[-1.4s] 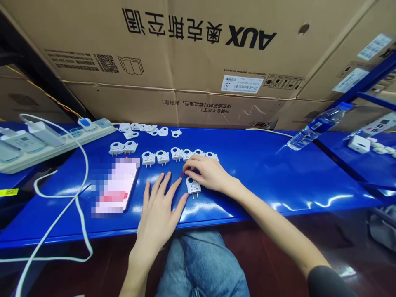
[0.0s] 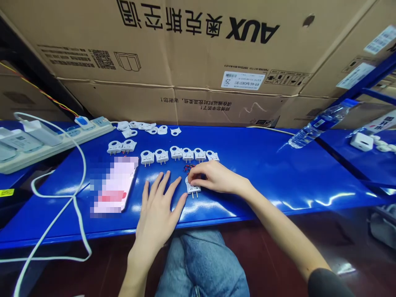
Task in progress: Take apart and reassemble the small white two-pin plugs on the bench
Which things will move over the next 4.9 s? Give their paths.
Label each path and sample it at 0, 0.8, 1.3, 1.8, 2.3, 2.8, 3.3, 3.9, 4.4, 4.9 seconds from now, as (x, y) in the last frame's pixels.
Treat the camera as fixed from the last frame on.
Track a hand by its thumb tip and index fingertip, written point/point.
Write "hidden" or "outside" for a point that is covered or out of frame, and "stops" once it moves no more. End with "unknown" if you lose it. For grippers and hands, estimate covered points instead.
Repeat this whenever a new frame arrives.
small white two-pin plug: (193, 186) (192, 183) (193, 183) (213, 183) (227, 161) (224, 156) stops
small white two-pin plug: (212, 156) (212, 156) (212, 156) (212, 156) (212, 156) (212, 156) (206, 173) (199, 181) stops
left hand: (184, 193)/(180, 178) (184, 196)/(185, 184) (183, 196)/(185, 187) (184, 194)/(183, 185) stops
right hand: (191, 183)/(189, 185) (193, 192)/(195, 181) (193, 194)/(191, 178) (214, 196)/(209, 179) (227, 166)/(223, 156) (223, 158)/(217, 148) (208, 181)/(207, 181) (198, 169)/(191, 167) (198, 170)/(196, 170) (198, 170)/(196, 171)

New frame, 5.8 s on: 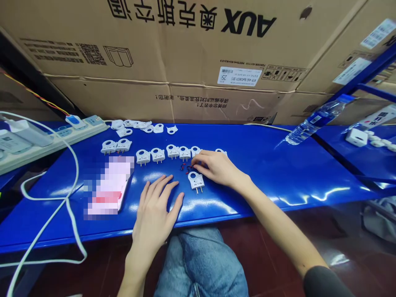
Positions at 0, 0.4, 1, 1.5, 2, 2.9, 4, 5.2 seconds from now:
left hand: (180, 194)/(179, 183) (180, 193)/(179, 183) (180, 194)/(179, 183) (181, 193)/(179, 183) (181, 193)/(179, 183) (192, 182)/(192, 173) (191, 177)/(195, 176) (192, 177)/(193, 177)
right hand: (196, 165)/(193, 166) (193, 168)/(191, 171) (196, 177)/(194, 180) (198, 177)/(198, 181) (196, 177)/(197, 178) (195, 192)/(197, 176) (195, 192)/(193, 170) (195, 192)/(194, 171)

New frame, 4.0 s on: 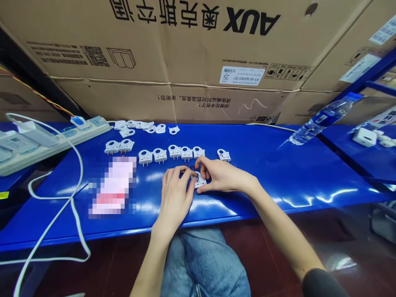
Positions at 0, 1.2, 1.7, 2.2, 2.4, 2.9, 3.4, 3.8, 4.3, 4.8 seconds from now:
small white two-pin plug: (200, 180) (200, 179) (200, 178) (200, 178) (200, 179) (200, 179) (209, 178) (213, 170) (212, 158) (213, 157)
right hand: (196, 193)/(195, 171) (197, 193)/(196, 171) (197, 192)/(196, 171) (197, 191)/(197, 173) (197, 191)/(197, 175) (197, 192)/(197, 177) (208, 193)/(209, 178) (212, 178)/(213, 168) (212, 163)/(210, 154) (206, 159)/(202, 149)

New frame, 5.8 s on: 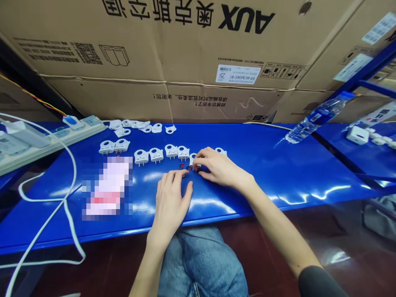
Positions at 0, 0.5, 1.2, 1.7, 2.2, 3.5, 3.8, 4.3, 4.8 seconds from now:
small white two-pin plug: (194, 159) (194, 160) (197, 170) (195, 172) (195, 171) (193, 170) (195, 170) (194, 166) (195, 155)
right hand: (200, 170)/(195, 170) (200, 175)/(198, 176) (200, 158)/(195, 157) (199, 162)/(195, 164) (196, 165)/(195, 166) (196, 168)/(193, 166) (196, 173)/(194, 167) (199, 171)/(201, 170) (198, 160)/(200, 159)

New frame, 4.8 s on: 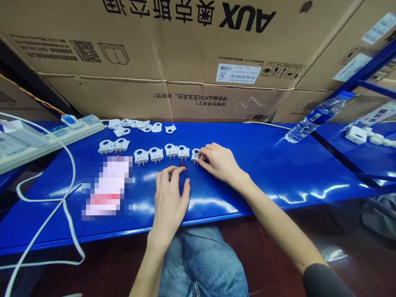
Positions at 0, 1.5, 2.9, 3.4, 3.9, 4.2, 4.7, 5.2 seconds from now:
small white two-pin plug: (184, 152) (186, 172) (188, 175) (187, 177) (190, 176) stops
left hand: (186, 179)/(186, 167) (176, 178)/(173, 168) (176, 177)/(178, 170) (178, 179)/(179, 169) (180, 178)/(181, 172) (179, 177)/(180, 172) stops
right hand: (198, 160)/(201, 159) (187, 175)/(190, 174) (184, 170)/(182, 168) (183, 170)/(184, 169) (189, 169)/(184, 171) (191, 167)/(184, 169) (184, 172)/(184, 172) (183, 174)/(183, 173)

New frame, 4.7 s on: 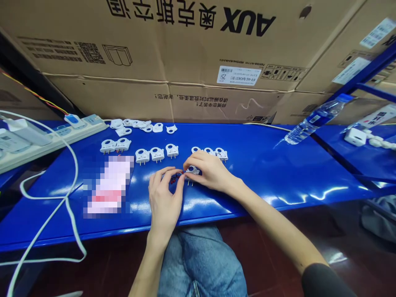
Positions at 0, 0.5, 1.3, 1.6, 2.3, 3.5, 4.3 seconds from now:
small white two-pin plug: (192, 172) (192, 173) (191, 174) (191, 174) (191, 173) (185, 155) (185, 152)
left hand: (182, 175)/(181, 172) (181, 175)/(181, 172) (184, 177)/(182, 172) (188, 177)/(183, 172) (188, 178)/(184, 172) (182, 174)/(179, 169) (172, 163)/(176, 150)
right hand: (185, 172)/(185, 172) (184, 174)/(183, 173) (194, 168)/(193, 171) (192, 170)/(192, 173) (195, 167)/(192, 169) (192, 164)/(184, 159) (182, 178)/(177, 174)

